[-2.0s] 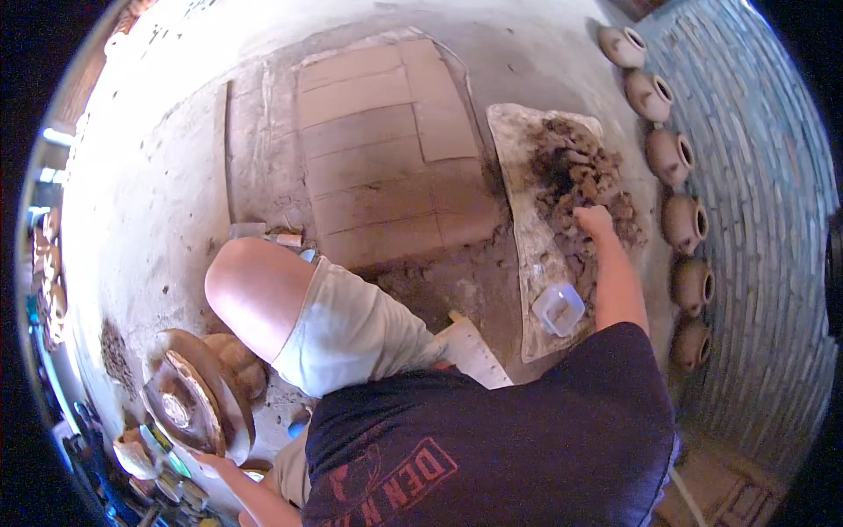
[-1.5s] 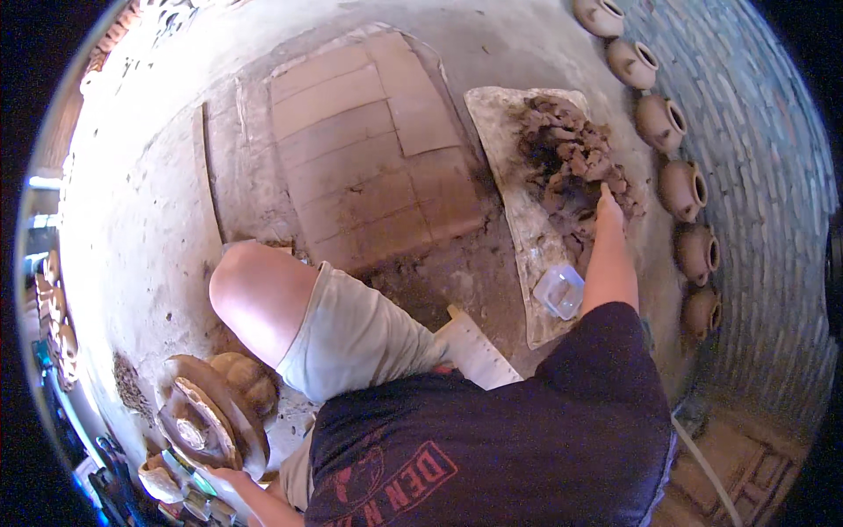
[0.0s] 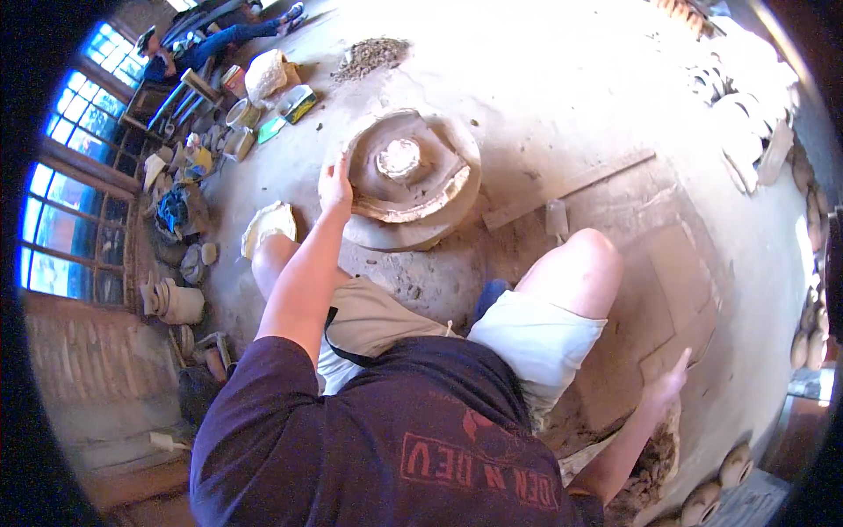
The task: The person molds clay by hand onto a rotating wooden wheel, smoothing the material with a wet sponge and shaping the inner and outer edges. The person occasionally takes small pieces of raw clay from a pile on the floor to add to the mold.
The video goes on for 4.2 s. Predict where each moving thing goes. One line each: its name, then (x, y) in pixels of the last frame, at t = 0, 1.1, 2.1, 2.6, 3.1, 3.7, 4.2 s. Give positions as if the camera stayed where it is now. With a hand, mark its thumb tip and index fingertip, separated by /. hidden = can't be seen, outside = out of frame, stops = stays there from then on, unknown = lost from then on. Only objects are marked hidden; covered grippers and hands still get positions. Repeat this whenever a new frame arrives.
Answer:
round wooden pottery wheel: (419, 227) (333, 158) stops
lump of brown clay: hidden (402, 222) (392, 208) (398, 204) (410, 170) (475, 150) (434, 161)
left hand: (347, 156)/(344, 163) (371, 199)/(434, 236) (354, 188)/(416, 213) (406, 210)/(405, 197) (414, 158)/(403, 145) (405, 114)/(427, 112) (398, 136)/(440, 128)
right hand: (686, 363)/(682, 355) (385, 221)/(404, 211) (381, 217)/(396, 198) (410, 223)/(416, 202) (421, 184)/(428, 205) (484, 124)/(493, 113) (420, 141)/(424, 103)

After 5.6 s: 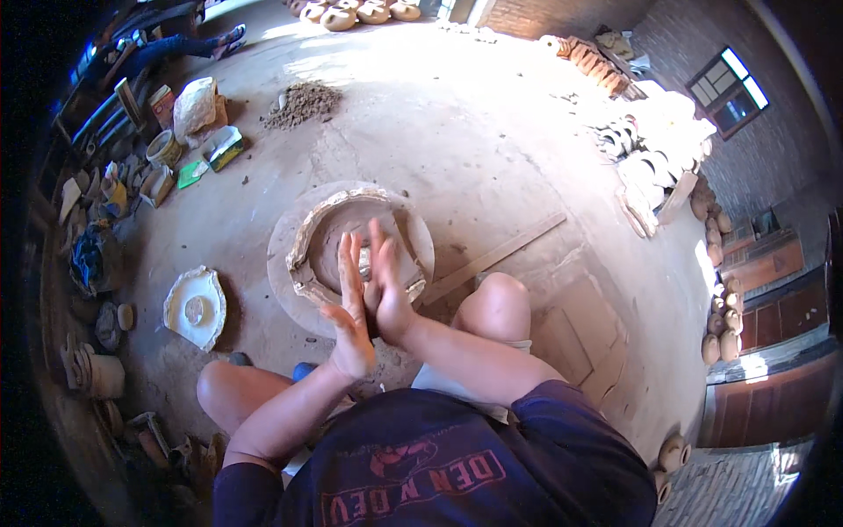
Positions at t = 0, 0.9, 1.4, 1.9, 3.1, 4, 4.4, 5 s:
round wooden pottery wheel: (283, 267) (283, 267) (272, 271) (272, 266) (263, 258) (268, 250) (270, 239) (269, 237)
lump of brown clay: (370, 292) (336, 288) (286, 289) (287, 280) (283, 260) (281, 261) (272, 262) (273, 260)
left hand: (314, 304)/(341, 233) (331, 277)/(340, 280) (292, 275)/(294, 277) (293, 269)/(289, 270) (287, 254)/(281, 254) (286, 254)/(280, 253) (278, 255)/(274, 254) (277, 253)/(275, 252)
right hand: (393, 254)/(371, 228) (349, 302)/(345, 288) (326, 268)/(327, 259) (303, 267)/(305, 260) (315, 269)/(325, 266) (331, 288)/(335, 288) (324, 276)/(330, 275) (347, 308)/(351, 303)

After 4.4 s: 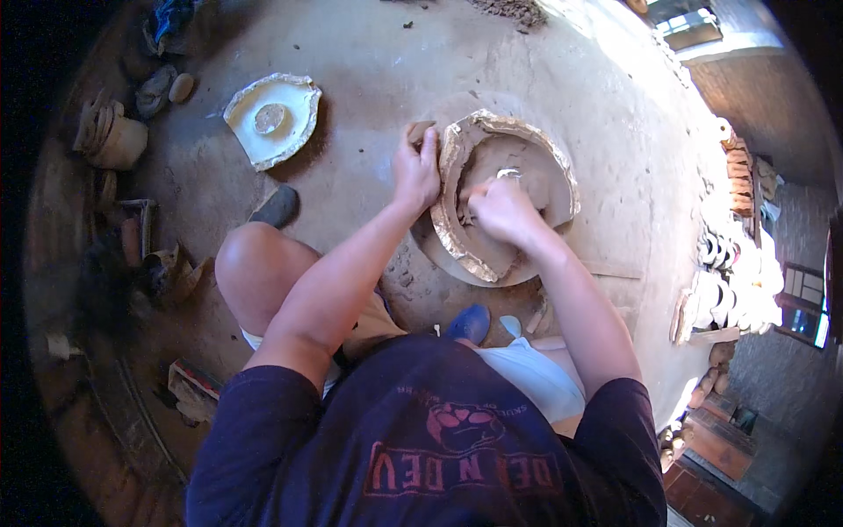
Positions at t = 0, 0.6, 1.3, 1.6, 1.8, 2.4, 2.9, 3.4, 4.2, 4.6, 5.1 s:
round wooden pottery wheel: (445, 112) (444, 110) (413, 150) (413, 150) (426, 125) (429, 125) (438, 121) (442, 118) (445, 113) (454, 113) (444, 127)
lump of brown clay: (419, 133) (423, 132) (497, 213) (420, 137) (408, 149) (412, 149) (415, 142) (415, 134) (411, 124) (417, 123) (408, 147)
left hand: (435, 133)/(425, 125) (437, 130)/(429, 124) (503, 203)/(496, 220) (450, 145)/(448, 155) (423, 144)/(418, 142) (426, 151)/(420, 145) (425, 144)/(421, 140) (428, 134)/(423, 131) (436, 127)/(421, 122) (438, 125)/(421, 121) (423, 149)/(412, 142)
right hand: (476, 197)/(476, 196) (475, 246)/(477, 240) (496, 226)/(503, 207) (504, 205)/(511, 192) (479, 183)/(486, 171) (462, 199)/(461, 199) (470, 223)/(465, 213) (462, 202)/(465, 205) (489, 279)/(477, 229) (492, 279)/(482, 228) (473, 300)/(473, 237)

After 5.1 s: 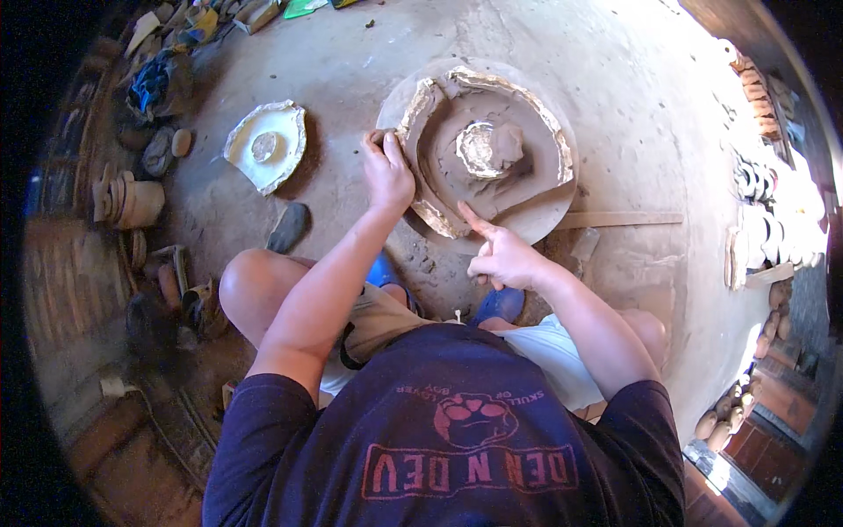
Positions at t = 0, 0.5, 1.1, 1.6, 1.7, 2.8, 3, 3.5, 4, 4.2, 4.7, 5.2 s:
round plaster mold lined with clay: (482, 150) (485, 152) (481, 150) (484, 156) (482, 155) (497, 149) (497, 149) (505, 143) stops
round wooden pottery wheel: (395, 108) (386, 135) (383, 153) (378, 139) (372, 134) (389, 152) (389, 152) (394, 122) (401, 123) (401, 122) (401, 134) (405, 135)
lump of brown clay: (378, 138) (394, 178) (425, 206) (387, 175) (386, 160) (462, 225) (467, 231) (420, 148) (426, 150) (429, 158) (441, 175) (448, 182)
left hand: (391, 135)/(383, 132) (407, 176)/(393, 169) (442, 210)/(431, 202) (410, 164)/(403, 173) (409, 149)/(401, 159) (461, 213)/(465, 231) (480, 217)/(481, 241) (436, 152)/(428, 145) (441, 156)/(429, 144) (445, 163)/(430, 148) (463, 183)/(438, 165) (481, 195)/(443, 171)
right hand: (477, 272)/(467, 207) (456, 249)/(461, 200) (441, 217)/(458, 188) (456, 151)/(456, 133) (449, 161)/(446, 146) (462, 247)/(470, 232) (473, 243)/(479, 233) (484, 168)/(486, 162) (514, 209)/(504, 193) (531, 206)/(527, 196) (512, 214)/(513, 196) (532, 224)/(526, 190)

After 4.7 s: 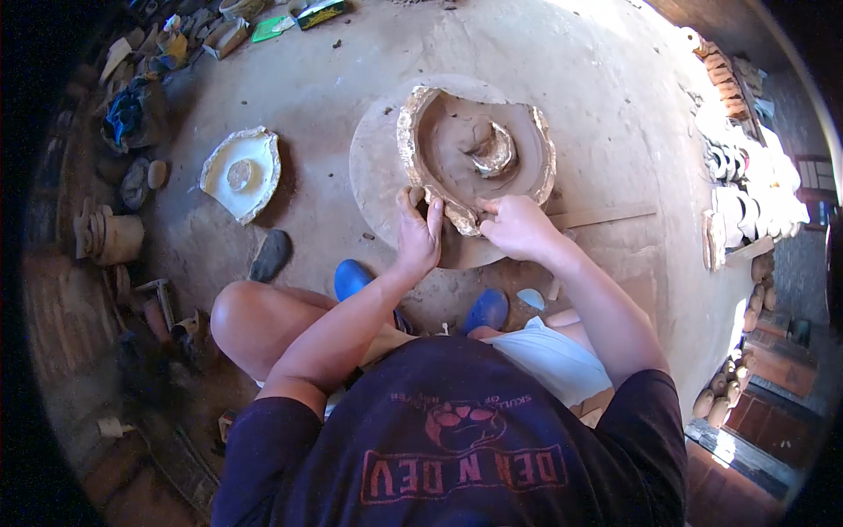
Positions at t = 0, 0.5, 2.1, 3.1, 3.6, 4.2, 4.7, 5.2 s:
round plaster mold lined with clay: (477, 155) (479, 155) (480, 154) (478, 156) (477, 154) (478, 165) (470, 170) (465, 173)
light blue plastic scraper: (531, 299) (531, 299) (531, 299) (531, 299) (531, 299) (531, 299) (556, 267) (582, 231)
left hand: (437, 202)/(411, 186) (456, 213)/(417, 191) (473, 225)/(416, 192) (474, 231)/(414, 191) (454, 217)/(412, 186) (411, 220)/(409, 218) (414, 198)/(401, 205) (390, 181)/(381, 187)
right hand: (488, 228)/(487, 210) (508, 237)/(499, 203) (505, 263)/(511, 205) (509, 231)/(516, 191) (453, 206)/(448, 195) (537, 278)/(538, 277) (520, 291)/(522, 286) (578, 218)/(575, 221)

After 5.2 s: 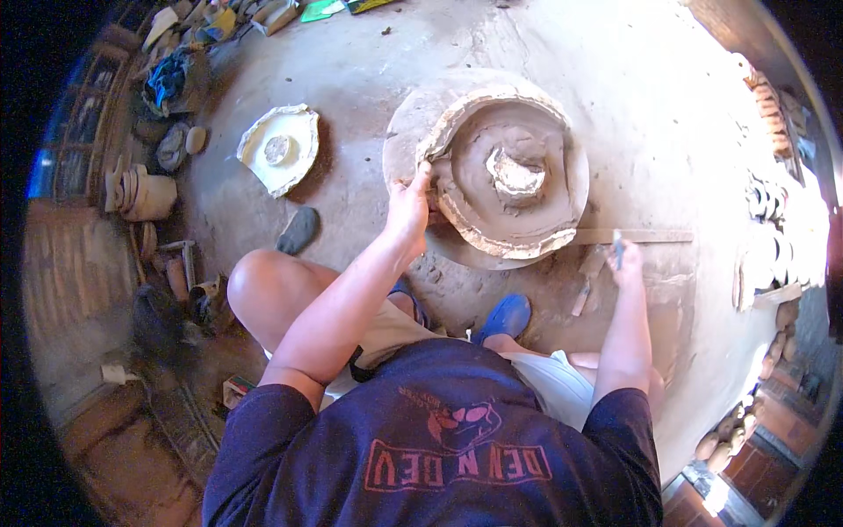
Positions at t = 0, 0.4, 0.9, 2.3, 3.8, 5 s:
round wooden pottery wheel: (400, 148) (405, 156) (400, 151) (404, 120) (399, 141) (409, 114)
light blue plastic scraper: (618, 249) (487, 144) (412, 122) (417, 211) (342, 213) (342, 213)
left hand: (425, 170)/(416, 175) (418, 186)/(416, 189) (418, 185)/(418, 183) (390, 142)/(400, 144) (419, 169)/(419, 169) (407, 137)/(408, 134)
right hand: (616, 235)/(612, 238) (519, 132)/(509, 114) (449, 117)/(441, 106) (461, 202)/(440, 196) (466, 134)/(468, 134) (489, 249)/(488, 237)

